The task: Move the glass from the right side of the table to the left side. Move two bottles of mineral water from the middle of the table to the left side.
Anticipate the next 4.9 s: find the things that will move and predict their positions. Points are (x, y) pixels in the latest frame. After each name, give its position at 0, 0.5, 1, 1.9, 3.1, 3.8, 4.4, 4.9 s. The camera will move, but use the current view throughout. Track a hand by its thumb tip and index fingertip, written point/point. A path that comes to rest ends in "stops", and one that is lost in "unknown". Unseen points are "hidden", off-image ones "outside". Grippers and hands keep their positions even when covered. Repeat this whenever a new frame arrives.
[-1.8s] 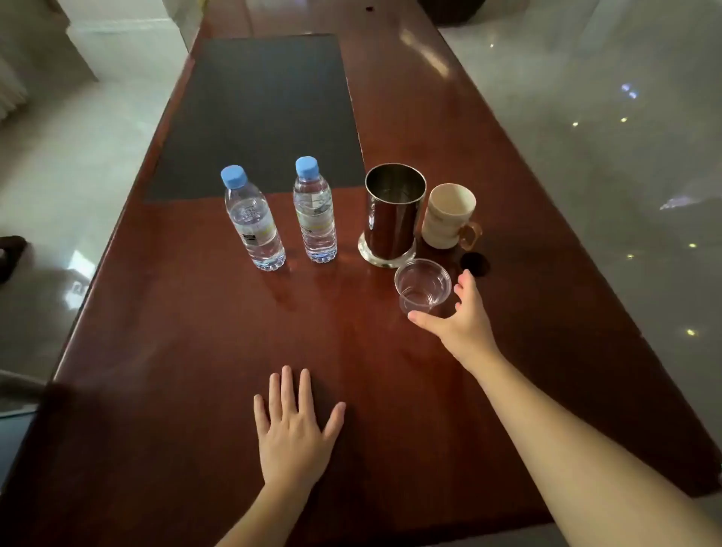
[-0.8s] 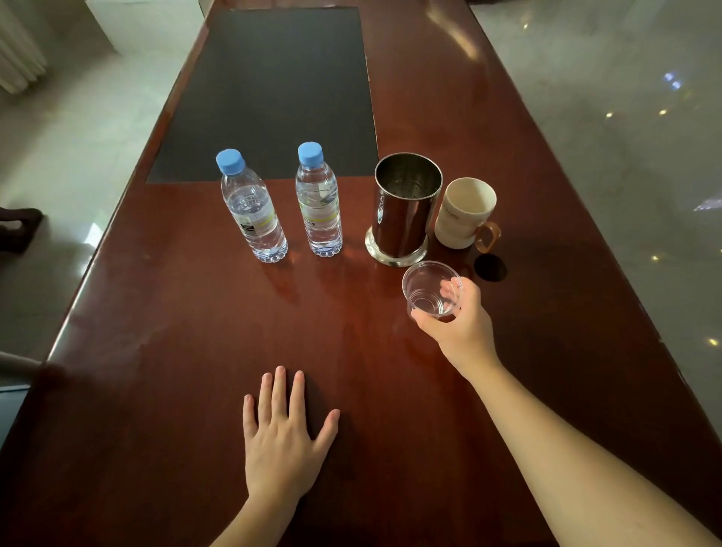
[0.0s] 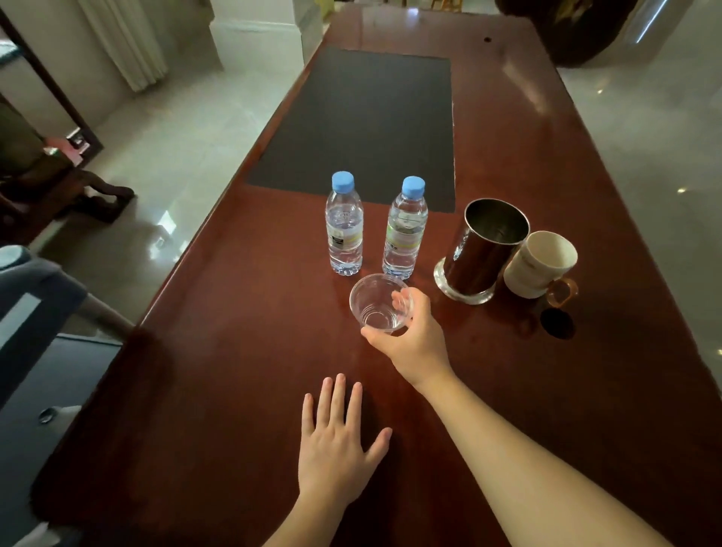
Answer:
clear plastic cup: (380, 305) (250, 306) (207, 335) stops
water bottle with blue cap: (344, 227) (344, 227) (344, 227) (344, 227) (344, 227) (326, 222) (141, 242) outside
water bottle with blue cap: (405, 230) (405, 230) (405, 230) (405, 230) (405, 230) (389, 226) (249, 222) (100, 294)
left hand: (387, 431)/(355, 394) (385, 429)/(358, 376) (372, 428)/(353, 374) (372, 394)/(347, 376) (371, 228)/(310, 192) (349, 208)/(316, 194) (170, 218)/(116, 216) (4, 368)/outside
right hand: (362, 331)/(394, 291) (236, 339)/(265, 288) (200, 369)/(219, 317) (321, 303)/(335, 276) (388, 227)/(438, 215) (368, 212)/(396, 204) (218, 217)/(245, 200) (55, 305)/(94, 272)

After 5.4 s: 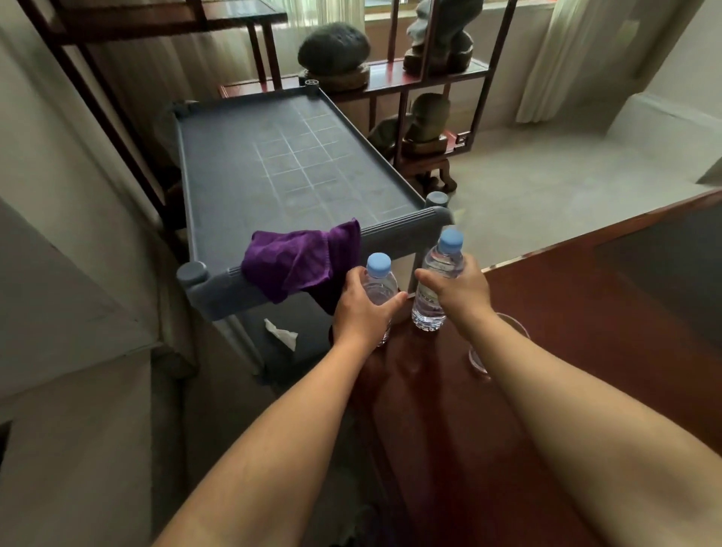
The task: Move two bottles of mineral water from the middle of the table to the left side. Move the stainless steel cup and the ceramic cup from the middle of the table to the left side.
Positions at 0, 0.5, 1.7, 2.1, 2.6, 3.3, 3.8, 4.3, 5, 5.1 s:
stainless steel cup: outside outside outside outside outside outside outside (556, 241) (503, 272) (499, 273)
cream ceramic mug with brown handle: outside outside outside outside outside outside outside (653, 303) (563, 280) (559, 280)
left hand: (404, 291)/(367, 269) (411, 295)/(362, 263) outside outside outside outside outside (594, 255)/(549, 204) (535, 285)/(486, 245) (531, 289)/(481, 248)
right hand: (415, 271)/(440, 263) (408, 279)/(434, 266) outside outside outside outside outside (626, 302)/(674, 295) (542, 280)/(580, 272) (539, 279)/(577, 272)

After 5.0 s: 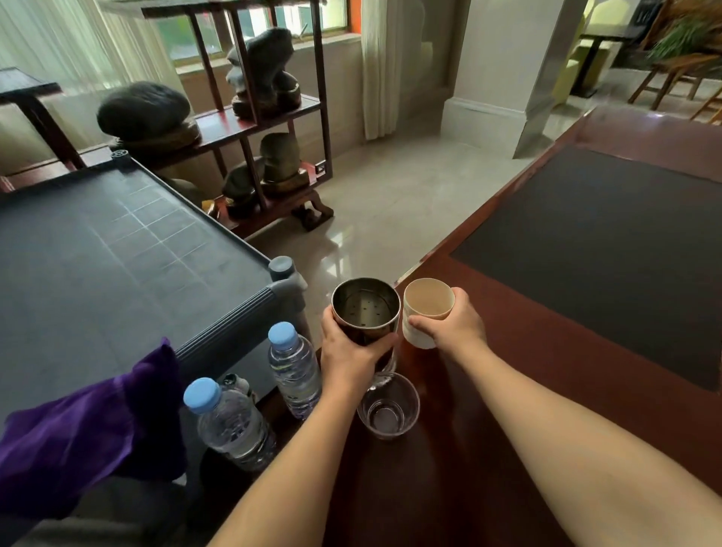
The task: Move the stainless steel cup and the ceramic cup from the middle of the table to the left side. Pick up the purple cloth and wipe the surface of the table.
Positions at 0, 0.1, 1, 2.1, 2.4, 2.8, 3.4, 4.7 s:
purple cloth: (96, 434) (96, 434) (96, 434) (96, 434) (96, 434) (96, 434) outside outside
left hand: (399, 336)/(343, 303) (398, 340)/(340, 307) (409, 307)/(328, 275) (106, 424)/(54, 385) outside (52, 378)/(26, 393) (22, 300)/(36, 274) outside
right hand: (408, 318)/(440, 296) (406, 317)/(438, 296) (415, 314)/(461, 284) (257, 353)/(299, 320) (87, 374)/(151, 310) (84, 368)/(145, 324) (38, 330)/(60, 307) outside

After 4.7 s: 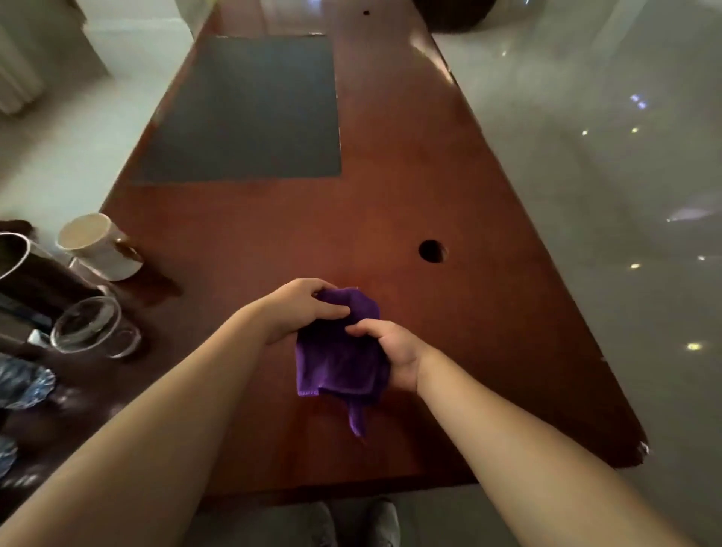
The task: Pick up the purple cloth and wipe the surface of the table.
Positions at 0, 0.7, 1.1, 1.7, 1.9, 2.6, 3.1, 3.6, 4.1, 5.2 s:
purple cloth: (341, 350) (491, 292) (442, 331) (411, 287) (349, 286) (445, 315) (426, 283) (352, 317) (434, 275) (414, 231)
left hand: (350, 313)/(347, 300) (269, 360)/(240, 336) (270, 363)/(241, 340) (268, 359)/(237, 335) (268, 359)/(239, 335) (296, 339)/(263, 317) (297, 338)/(264, 316) (297, 339)/(265, 315) (298, 339)/(264, 316) (300, 334)/(270, 334)
right hand: (345, 334)/(329, 338) (465, 300)/(473, 308) (414, 331)/(428, 306) (389, 265)/(406, 258) (322, 277)/(335, 262) (417, 306)/(429, 287) (401, 268)/(422, 257) (327, 320)/(325, 300) (438, 268)/(442, 255) (389, 220)/(399, 208)

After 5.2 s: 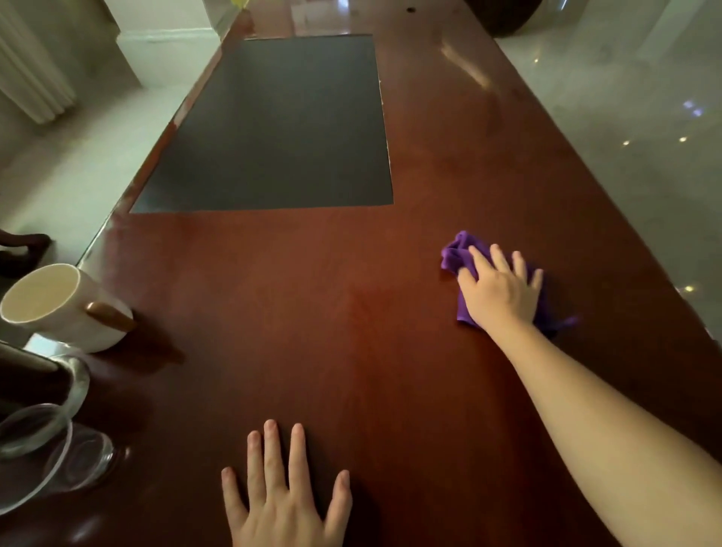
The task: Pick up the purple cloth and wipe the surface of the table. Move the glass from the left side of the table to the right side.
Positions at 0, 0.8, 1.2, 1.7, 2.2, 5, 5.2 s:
clear plastic cup: (45, 455) (45, 455) (45, 455) (45, 455) (45, 455) (276, 355) (361, 338)
purple cloth: (496, 284) (236, 332) (417, 267) (484, 370) (506, 470) stops
left hand: (346, 467)/(298, 443) (342, 488)/(299, 442) (344, 465)/(296, 441) (341, 477)/(293, 432) (341, 472)/(289, 421) (334, 474)/(285, 425) (340, 471)/(291, 422)
right hand: (464, 269)/(474, 251) (196, 356)/(189, 327) (381, 260)/(384, 243) (438, 368)/(437, 340) (445, 452)/(441, 414) (252, 400)/(294, 321) (336, 375)/(375, 306)

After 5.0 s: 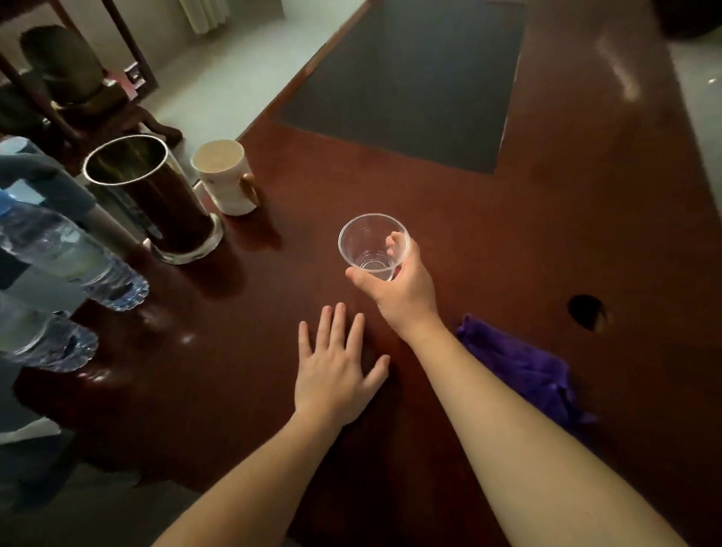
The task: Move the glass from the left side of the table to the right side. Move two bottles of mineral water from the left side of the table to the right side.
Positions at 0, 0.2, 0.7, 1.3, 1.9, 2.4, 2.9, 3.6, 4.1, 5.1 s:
clear plastic cup: (373, 247) (442, 256) (560, 291) stops
water bottle with blue cap: (39, 336) (39, 336) (39, 336) (39, 336) (39, 336) (39, 336) (39, 336) (39, 336) (59, 301) (304, 202)
water bottle with blue cap: (70, 254) (70, 254) (70, 254) (70, 254) (70, 254) (70, 254) (70, 254) (70, 254) outside (393, 175)
left hand: (382, 354)/(353, 311) (386, 355)/(357, 311) (386, 355)/(355, 311) (386, 356)/(356, 311) (421, 309)/(391, 260) (341, 254)/(305, 210) (29, 315)/outside (21, 313)/outside (43, 285)/outside (332, 188)/(282, 176)
right hand: (348, 271)/(388, 233) (414, 276)/(456, 243) (526, 297)/(573, 282) (525, 302)/(587, 283) (592, 329)/(629, 301) (526, 282)/(562, 243) (255, 270)/(299, 222) (43, 294)/(98, 234) (25, 264)/(70, 225) (364, 196)/(402, 174)

